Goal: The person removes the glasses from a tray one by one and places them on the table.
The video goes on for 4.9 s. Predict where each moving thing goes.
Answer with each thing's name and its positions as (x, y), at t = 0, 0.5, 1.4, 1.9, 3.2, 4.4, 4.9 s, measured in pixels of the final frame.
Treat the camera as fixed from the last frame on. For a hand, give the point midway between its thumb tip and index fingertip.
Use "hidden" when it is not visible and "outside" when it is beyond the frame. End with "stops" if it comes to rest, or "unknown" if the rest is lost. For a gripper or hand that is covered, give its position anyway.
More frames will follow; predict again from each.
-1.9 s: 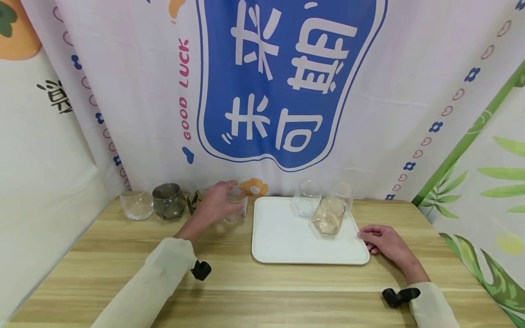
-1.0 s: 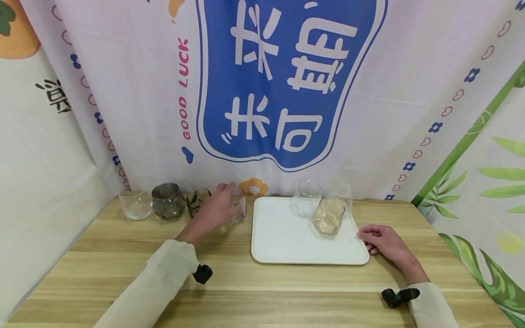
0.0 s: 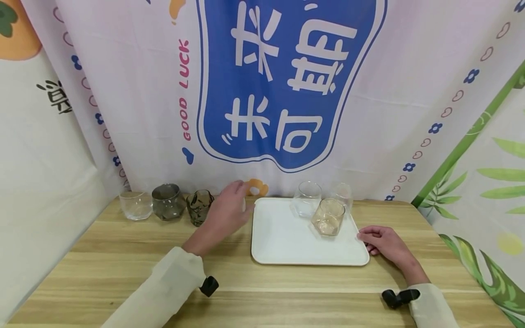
amber tinted glass: (328, 218) (328, 218) (331, 218) (331, 218) (331, 224) (309, 227) (282, 225)
left hand: (244, 197) (279, 210) (323, 212) (324, 211) (322, 217) (303, 221) (277, 220)

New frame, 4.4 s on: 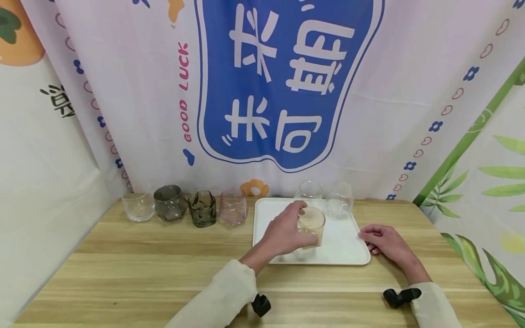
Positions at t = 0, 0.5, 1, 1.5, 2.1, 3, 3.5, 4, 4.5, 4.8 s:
amber tinted glass: (310, 227) (283, 225) (254, 225) (224, 225) (190, 227) (154, 227) (144, 228) stops
left hand: (304, 221) (278, 220) (248, 219) (222, 217) (187, 220) (152, 221) (142, 218) (139, 218) (136, 217) (139, 212)

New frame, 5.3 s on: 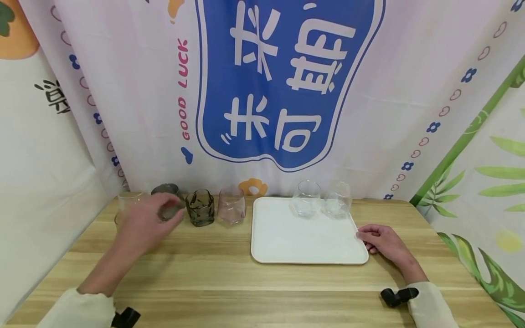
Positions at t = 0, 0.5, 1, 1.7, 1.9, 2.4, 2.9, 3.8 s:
clear faceted glass: (306, 200) (306, 200) (306, 200) (306, 200) (306, 200) (306, 200) (307, 200) (288, 211)
left hand: (176, 207) (231, 216) (278, 217) (297, 197) (299, 193) (303, 192) (301, 194) (284, 204)

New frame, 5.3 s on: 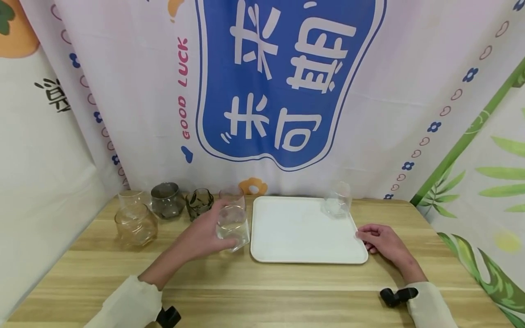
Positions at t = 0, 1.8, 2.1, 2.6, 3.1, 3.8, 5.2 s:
clear faceted glass: (232, 227) (172, 228) stops
left hand: (228, 221) (167, 222) (168, 221) (167, 221) (167, 219) (184, 214) (315, 219)

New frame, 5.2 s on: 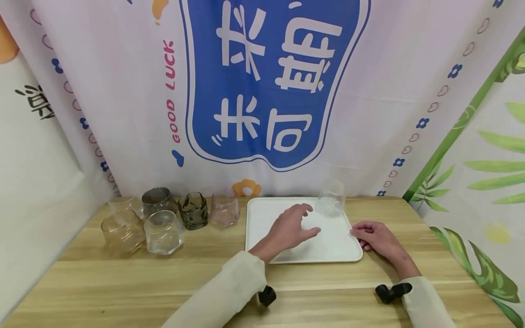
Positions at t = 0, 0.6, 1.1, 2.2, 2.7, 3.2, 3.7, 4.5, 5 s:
clear textured glass: (330, 200) (330, 200) (330, 200) (330, 203) (322, 213) (315, 221) (298, 225) (239, 229) hidden
left hand: (308, 219) (315, 199) (324, 190) (324, 196) (316, 206) (309, 215) (294, 219) (236, 225) unknown

